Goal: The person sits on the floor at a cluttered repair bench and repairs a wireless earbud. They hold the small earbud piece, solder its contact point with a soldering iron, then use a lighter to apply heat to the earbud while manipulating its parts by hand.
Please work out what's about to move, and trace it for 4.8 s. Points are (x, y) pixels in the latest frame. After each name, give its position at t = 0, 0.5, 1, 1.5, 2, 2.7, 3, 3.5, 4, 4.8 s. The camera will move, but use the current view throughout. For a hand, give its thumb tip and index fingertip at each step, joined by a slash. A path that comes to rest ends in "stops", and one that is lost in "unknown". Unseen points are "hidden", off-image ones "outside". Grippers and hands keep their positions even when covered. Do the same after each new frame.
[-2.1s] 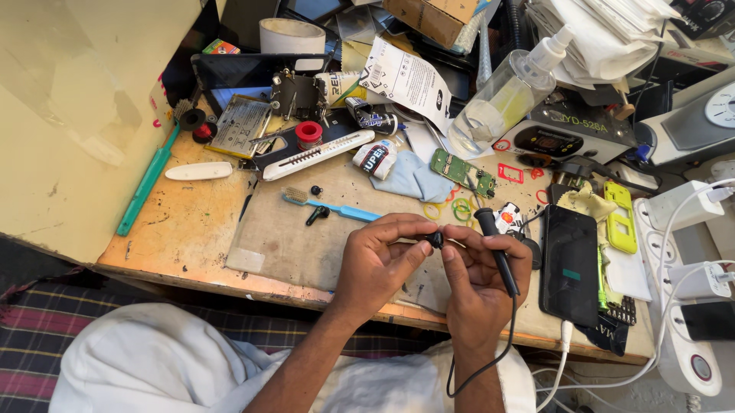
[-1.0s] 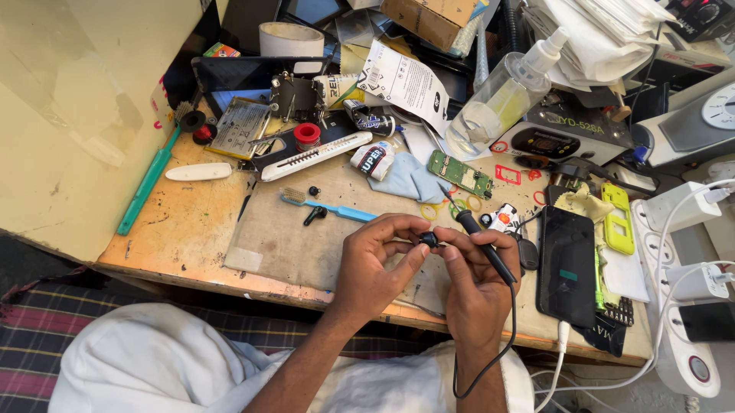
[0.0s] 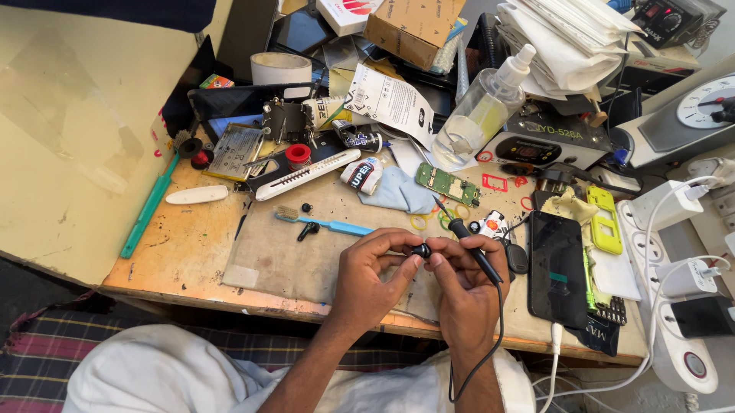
black wireless earbud body: (420, 250) (420, 249) (419, 252) (425, 258) (426, 260) (421, 255) (422, 256) (421, 255) (421, 255) (416, 266)
black corded soldering iron: (472, 247) (479, 246) (487, 245) (484, 250) (479, 253) (469, 251) (468, 253) (464, 249) (467, 250) (460, 251)
right hand: (437, 258)/(462, 242) (443, 258)/(470, 240) (448, 260)/(480, 238) (442, 264)/(477, 242) (436, 274)/(472, 246) (431, 268)/(459, 243) (433, 268)/(456, 247) (435, 263)/(451, 242) (437, 264)/(454, 242) (434, 263)/(447, 244)

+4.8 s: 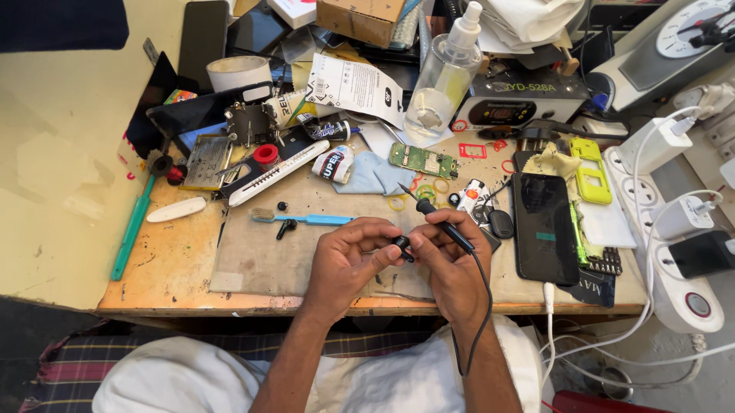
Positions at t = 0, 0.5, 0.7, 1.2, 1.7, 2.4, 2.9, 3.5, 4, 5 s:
black wireless earbud body: (402, 244) (394, 259) (365, 283) (390, 254) (409, 233) (401, 241) (390, 246) (393, 249) (398, 256) (392, 257)
black corded soldering iron: (443, 224) (453, 221) (451, 223) (448, 226) (456, 223) (449, 227) (439, 236) (444, 237) (442, 245) (439, 245)
left hand: (396, 252)/(398, 232) (387, 265)/(393, 246) (354, 286)/(362, 269) (360, 328)/(370, 307) (402, 242)/(414, 224) (398, 251)/(400, 218) (383, 253)/(389, 224) (386, 256)/(394, 230) (395, 268)/(396, 235) (389, 265)/(389, 240)
right hand: (419, 239)/(431, 219) (436, 235)/(441, 214) (434, 234)/(439, 212) (433, 242)/(437, 218) (426, 247)/(446, 216) (412, 251)/(434, 219) (415, 255)/(422, 234) (408, 259)/(425, 238) (410, 266)/(427, 246) (408, 262)/(422, 245)

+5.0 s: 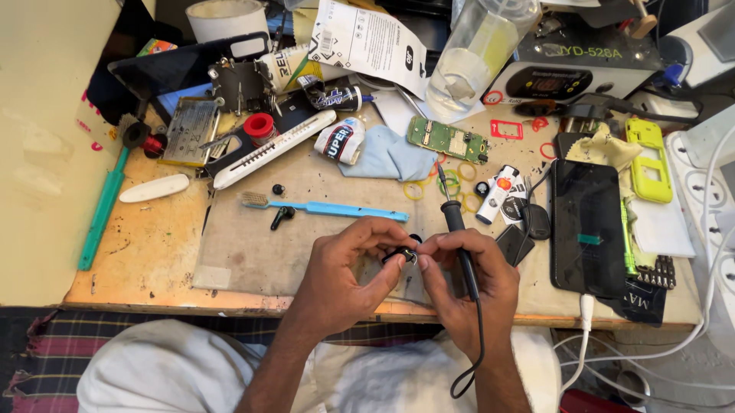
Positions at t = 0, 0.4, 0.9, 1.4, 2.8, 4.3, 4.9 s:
black wireless earbud body: (404, 254) (399, 255) (407, 255) (409, 261) hidden (386, 232) (382, 233)
black corded soldering iron: (461, 242) (469, 241) (463, 249) (474, 253) outside hidden hidden
white lighter with orange logo: (497, 194) (497, 194) (497, 194) (497, 194) (497, 194) (509, 214) (450, 247)
left hand: (400, 262)/(402, 233) (403, 263)/(406, 241) (403, 269)/(401, 236) (401, 281)/(402, 240) outside (384, 245)/(381, 228) (381, 248)/(373, 230)
right hand: (422, 259)/(441, 242) (433, 259)/(452, 240) (420, 267)/(445, 247) (443, 274)/(460, 255) outside (505, 221)/(493, 190) (451, 246)/(449, 241)

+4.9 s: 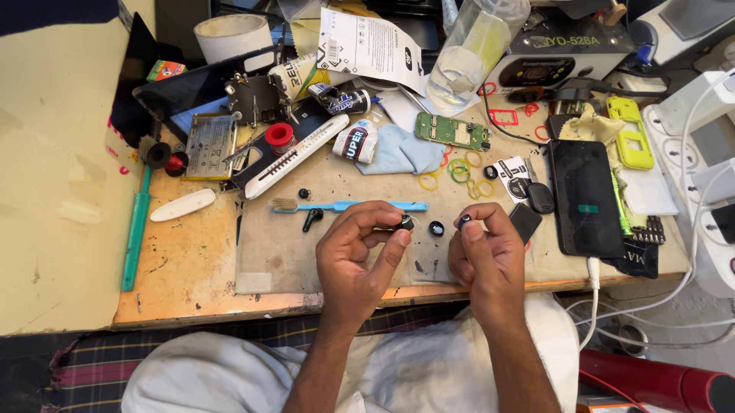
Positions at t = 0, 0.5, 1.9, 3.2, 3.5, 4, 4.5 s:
black wireless earbud body: (404, 221) (408, 227) (410, 225) (418, 228) (420, 229) (419, 230) (421, 235)
white lighter with orange logo: (465, 227) (474, 249) (436, 251) (440, 255) (440, 256) (441, 256) (446, 266)
left hand: (404, 236)/(396, 219) (405, 240)/(399, 221) (406, 240)/(397, 229) (411, 242)/(402, 231) (412, 243)/(403, 231) (412, 244)/(403, 233) (416, 250)/(406, 241)
right hand: (469, 226)/(464, 222) (486, 240)/(472, 277) (444, 241)/(445, 276) (451, 247)/(448, 278) (452, 248)/(449, 278) (454, 247)/(447, 281) (461, 263)/(453, 290)

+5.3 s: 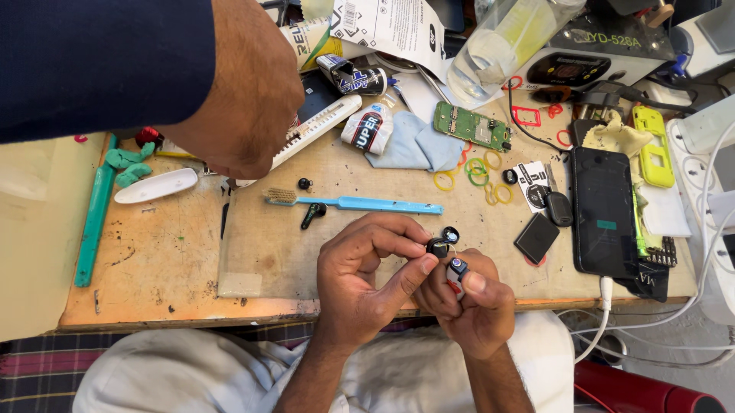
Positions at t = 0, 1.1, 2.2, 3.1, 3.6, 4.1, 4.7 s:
white lighter with orange logo: (456, 276) (455, 274) (520, 262) (502, 274) (499, 270) (493, 266) (475, 299)
left hand: (429, 264)/(419, 254) (427, 260)/(418, 250) (427, 255)/(417, 246) (430, 260)/(422, 252) (429, 257)/(421, 242) (425, 259)/(421, 234) (413, 269)/(413, 268)
right hand: (476, 281)/(459, 303) (474, 276)/(457, 301) (477, 245)/(475, 242) (463, 251)/(465, 250) (460, 257)/(465, 247) (453, 249)/(456, 246) (493, 263)/(493, 330)

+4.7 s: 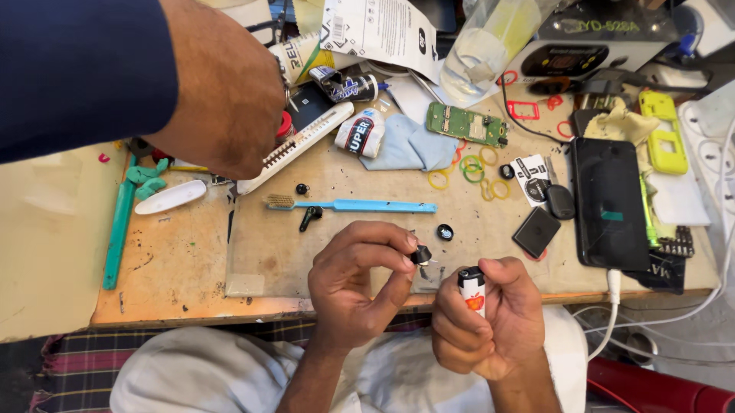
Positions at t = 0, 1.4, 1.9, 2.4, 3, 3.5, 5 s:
black wireless earbud body: (420, 255) (416, 255) (417, 254) (396, 240) (423, 276) (436, 299) (379, 223)
white lighter with orange logo: (472, 295) (446, 291) (444, 288) (517, 219) (497, 188) (497, 188) (486, 174)
left hand: (410, 268)/(407, 265) (408, 267)/(390, 261) (408, 264)/(393, 260) (398, 261)/(379, 250) (415, 295)/(407, 262) (440, 320)/(419, 293) (398, 220)/(387, 204)
right hand: (490, 259)/(492, 325) (461, 264)/(463, 321) (463, 262)/(461, 318) (495, 213)/(504, 199) (466, 299)/(476, 270) (467, 292)/(461, 290) (476, 195)/(500, 159)

